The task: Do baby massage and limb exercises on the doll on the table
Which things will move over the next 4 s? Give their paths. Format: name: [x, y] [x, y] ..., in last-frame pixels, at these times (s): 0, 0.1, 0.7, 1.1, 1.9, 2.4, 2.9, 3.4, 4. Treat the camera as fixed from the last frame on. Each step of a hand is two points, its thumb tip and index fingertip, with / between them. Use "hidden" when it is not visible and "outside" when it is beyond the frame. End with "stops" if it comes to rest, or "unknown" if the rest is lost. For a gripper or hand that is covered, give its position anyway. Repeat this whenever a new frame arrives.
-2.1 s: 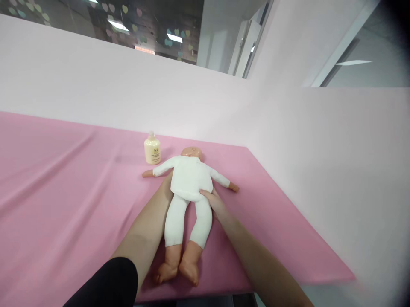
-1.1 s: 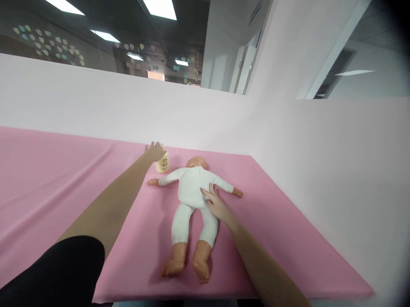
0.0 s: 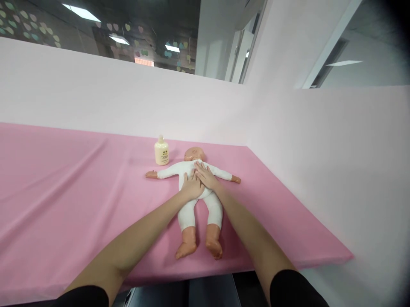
left hand: [203, 183]/[202, 172] [203, 184]/[202, 173] [194, 170]/[192, 161] [195, 172]/[195, 163] [198, 173]/[198, 164] [194, 171]/[195, 163] [196, 172]/[196, 164] [192, 172]/[193, 163] [196, 174]/[197, 181]
right hand: [197, 173]/[194, 164] [197, 171]/[195, 162] [195, 183]/[196, 168] [200, 172]/[200, 162] [196, 175]/[193, 165] [195, 182]/[201, 172] [198, 173]/[199, 164] [194, 181]/[195, 170] [198, 172]/[198, 165]

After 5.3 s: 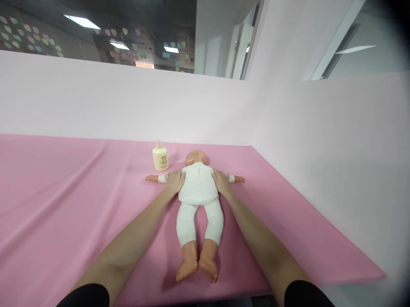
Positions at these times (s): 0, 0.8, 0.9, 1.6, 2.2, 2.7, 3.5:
left hand: [184, 173]/[183, 173] [195, 178]/[195, 168] [195, 178]/[195, 168] [185, 174]/[181, 172] [176, 173]/[171, 176] [176, 174]/[171, 175] [201, 180]/[200, 170]
right hand: [214, 173]/[213, 171] [187, 201]/[197, 185] [186, 199]/[197, 183] [211, 175]/[213, 170] [218, 174]/[219, 175] [217, 174]/[216, 172] [202, 179]/[200, 169]

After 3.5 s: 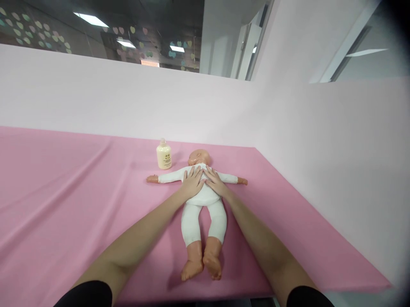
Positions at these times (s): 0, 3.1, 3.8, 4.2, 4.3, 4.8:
left hand: [204, 179]/[204, 170] [198, 187]/[198, 190] [198, 182]/[198, 183] [200, 180]/[198, 184] [201, 180]/[198, 182] [201, 178]/[201, 179]
right hand: [205, 179]/[203, 169] [203, 184]/[201, 184] [207, 181]/[204, 179] [204, 179]/[203, 180] [205, 178]/[203, 179] [205, 178]/[201, 176]

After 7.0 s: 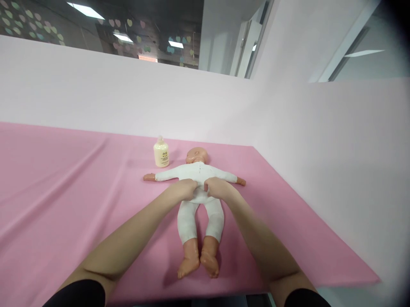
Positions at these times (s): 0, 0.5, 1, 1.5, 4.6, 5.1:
right hand: [209, 195]/[204, 193] [211, 188]/[205, 186] [211, 184]/[205, 183] [208, 179]/[204, 178] unknown

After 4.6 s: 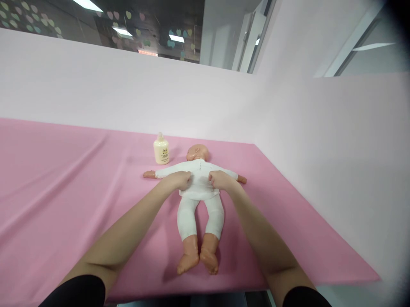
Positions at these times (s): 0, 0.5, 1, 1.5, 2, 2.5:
left hand: [183, 188]/[188, 184] [184, 182]/[189, 182] [184, 179]/[188, 173] [185, 173]/[189, 174] [186, 171]/[192, 166] [189, 169]/[192, 166]

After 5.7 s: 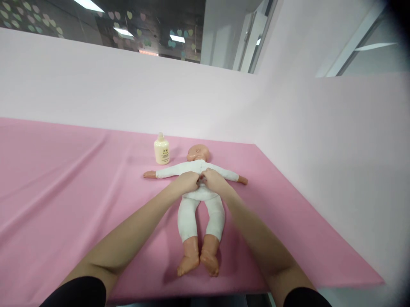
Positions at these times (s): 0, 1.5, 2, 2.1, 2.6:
left hand: [197, 184]/[198, 185] [200, 175]/[199, 174] [201, 174]/[202, 169] stops
right hand: [205, 179]/[201, 179] [205, 172]/[200, 167] [205, 173]/[200, 169] [206, 173]/[201, 169] [205, 173]/[202, 164]

